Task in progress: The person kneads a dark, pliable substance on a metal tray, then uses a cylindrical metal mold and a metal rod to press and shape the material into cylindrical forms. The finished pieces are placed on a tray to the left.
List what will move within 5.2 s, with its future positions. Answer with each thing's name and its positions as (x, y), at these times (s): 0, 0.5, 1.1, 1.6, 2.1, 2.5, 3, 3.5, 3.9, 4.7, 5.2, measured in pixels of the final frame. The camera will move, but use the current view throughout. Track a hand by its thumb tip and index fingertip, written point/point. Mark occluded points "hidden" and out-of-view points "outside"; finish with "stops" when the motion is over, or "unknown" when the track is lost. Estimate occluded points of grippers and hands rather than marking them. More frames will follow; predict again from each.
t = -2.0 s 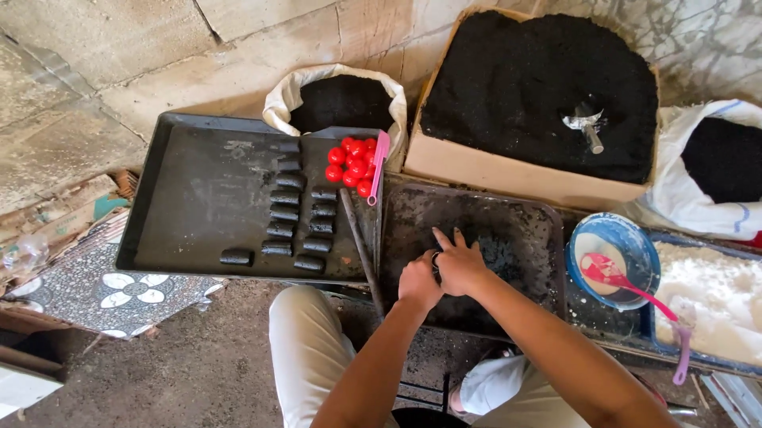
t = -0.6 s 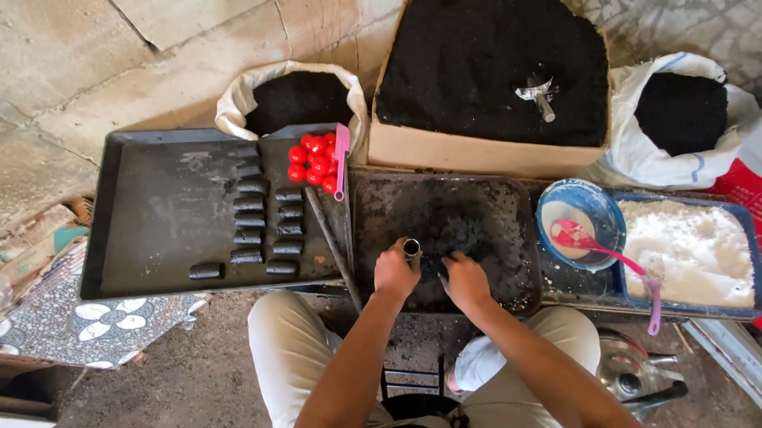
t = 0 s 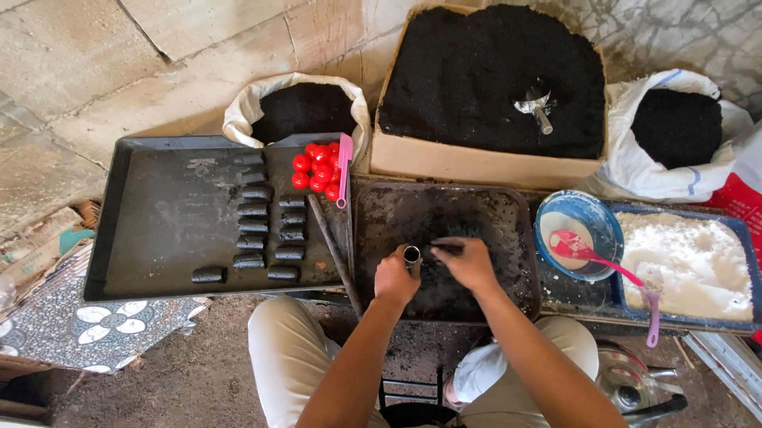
right hand: (436, 249)/(435, 243) (424, 260)/(415, 253) (424, 274)/(418, 261) (425, 272)/(422, 262) (428, 266)/(417, 254) (429, 271)/(420, 261) (426, 278)/(419, 264) (427, 275)/(423, 261) (429, 274)/(429, 264) (423, 275)/(428, 269) (423, 275)/(423, 268)

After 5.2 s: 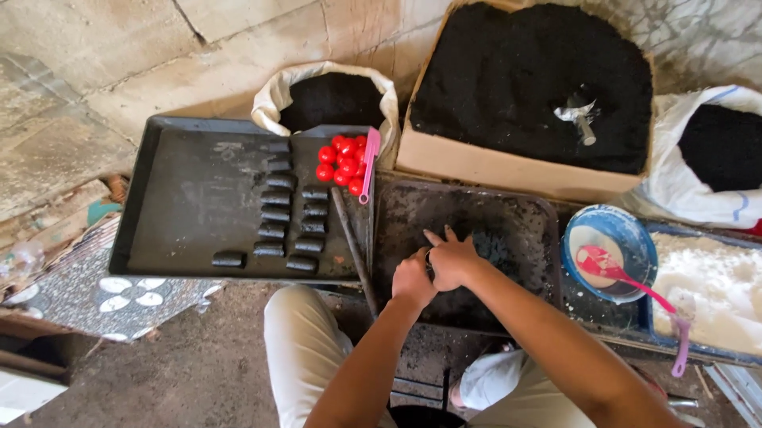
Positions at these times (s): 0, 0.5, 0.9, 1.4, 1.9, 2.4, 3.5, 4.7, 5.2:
long dark metal rod: (355, 252) (355, 252) (355, 252) (355, 252) (355, 252) (352, 249) (434, 225) (466, 236) (455, 232)
left hand: (437, 275)/(429, 252) (438, 273)/(430, 252) (435, 275)/(429, 252) (435, 274)/(428, 253) (435, 274)/(428, 253) (376, 256)/(363, 254) (452, 229)/(432, 221) (442, 262)/(436, 251) (442, 259)/(437, 257)
right hand: (441, 280)/(442, 273) (441, 278)/(445, 273) (438, 283)/(441, 273) (441, 281)/(443, 270) (441, 279)/(439, 265) (431, 290)/(438, 281) (416, 279)/(421, 234) (437, 223)/(443, 255) (427, 218)/(439, 251)

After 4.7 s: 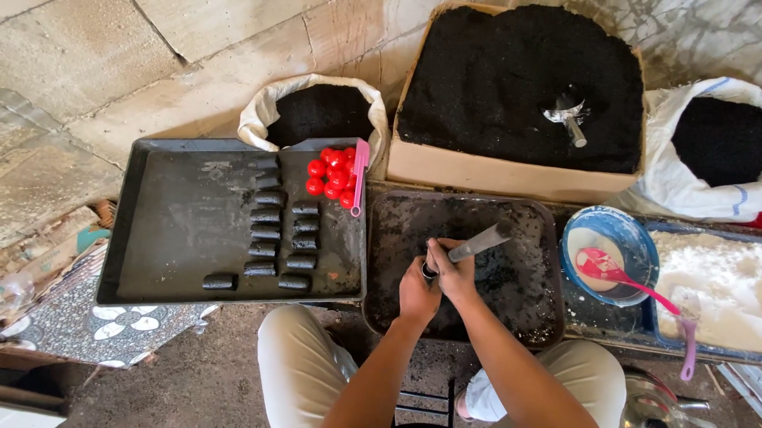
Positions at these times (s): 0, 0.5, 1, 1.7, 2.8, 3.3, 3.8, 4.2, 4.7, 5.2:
left hand: (438, 275)/(432, 264) (438, 272)/(433, 271) (442, 273)/(433, 269) (441, 273)/(435, 273) (444, 274)/(436, 273) (442, 272)/(432, 272) (441, 270)/(430, 280) stops

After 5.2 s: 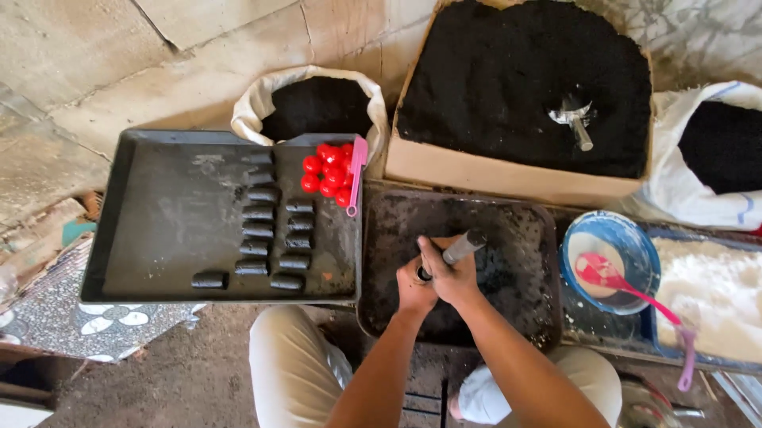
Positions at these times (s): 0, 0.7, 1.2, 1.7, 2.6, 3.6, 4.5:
right hand: (425, 238)/(439, 274) (430, 236)/(441, 274) (429, 239)/(433, 269) (427, 236)/(437, 268) (426, 240)/(429, 268) (430, 244)/(435, 278) (436, 243)/(424, 259)

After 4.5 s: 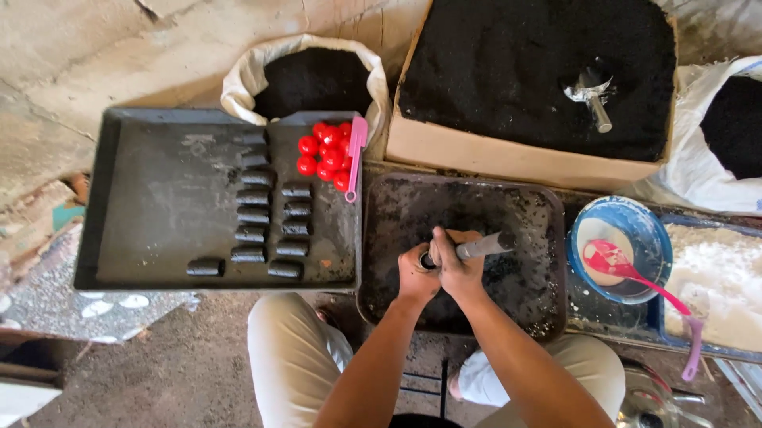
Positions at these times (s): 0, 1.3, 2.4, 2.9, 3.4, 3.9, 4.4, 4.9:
long dark metal rod: (464, 251) (463, 257) (432, 237) (387, 239) (391, 238) (395, 234) (402, 234) (402, 234)
left hand: (439, 260)/(434, 264) (436, 265)/(434, 264) (438, 312)/(432, 297) (394, 292)/(388, 280) (398, 282)/(395, 279) (399, 284)/(385, 275) (405, 292)/(390, 288) (403, 294)/(393, 289)
right hand: (439, 234)/(426, 251) (433, 234)/(446, 273) (431, 215)/(423, 227) (375, 213)/(394, 216) (384, 213)/(409, 205) (455, 244)/(452, 230) (397, 258)/(408, 257) (404, 260)/(407, 271)

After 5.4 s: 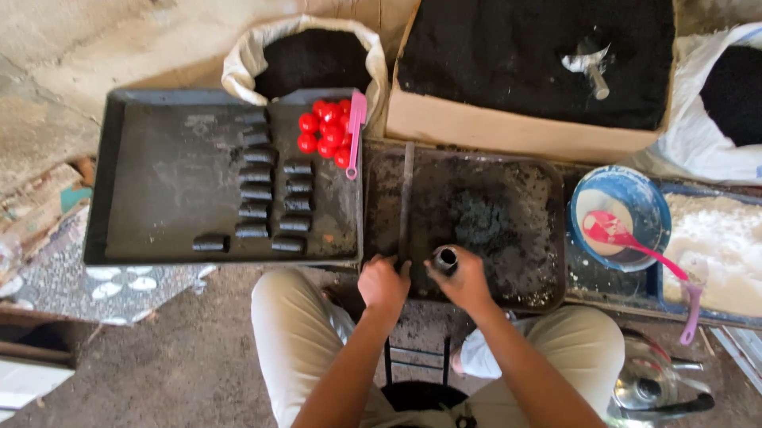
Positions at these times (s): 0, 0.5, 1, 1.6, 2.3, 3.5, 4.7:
cylindrical metal mold: (445, 260) (470, 254) (451, 260) (372, 253) (360, 262) (354, 251) (361, 243)
long dark metal rod: (405, 212) (403, 216) (403, 216) (405, 221) (406, 217) (453, 334) (400, 345)
left hand: (409, 267)/(396, 262) (446, 272)/(426, 263) (436, 253)/(431, 250) (358, 236)/(371, 237) (343, 240)/(364, 246) (328, 230)/(340, 243) (339, 220)/(351, 235)
right hand: (426, 263)/(433, 255) (475, 239)/(465, 250) (458, 257)/(454, 262) (390, 230)/(410, 234) (410, 215)/(399, 211) (462, 344)/(465, 323) (400, 342)/(397, 334)

